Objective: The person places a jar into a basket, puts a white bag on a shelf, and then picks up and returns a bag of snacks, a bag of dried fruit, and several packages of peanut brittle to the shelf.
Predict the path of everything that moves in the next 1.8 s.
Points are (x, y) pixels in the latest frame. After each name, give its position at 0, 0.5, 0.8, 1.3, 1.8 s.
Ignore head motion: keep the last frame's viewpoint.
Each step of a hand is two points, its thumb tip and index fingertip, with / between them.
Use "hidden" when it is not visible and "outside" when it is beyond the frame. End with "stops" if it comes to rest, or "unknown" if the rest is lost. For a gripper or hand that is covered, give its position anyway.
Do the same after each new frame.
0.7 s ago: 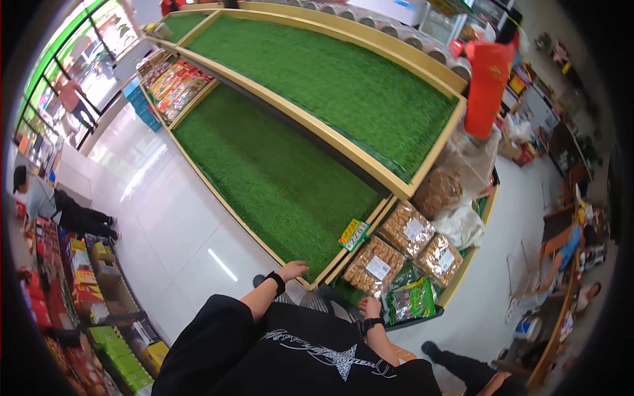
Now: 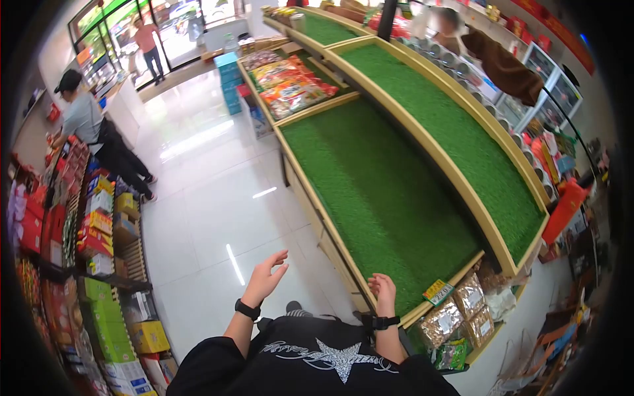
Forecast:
left hand: (287, 266)/(285, 252) (226, 261)/(224, 250) (219, 223)/(218, 215) (239, 160)/(236, 154) (232, 127)/(231, 124)
right hand: (380, 277)/(375, 275) (319, 227)/(312, 229) (307, 194)/(299, 199) (308, 138)/(300, 144) (296, 120)/(289, 126)

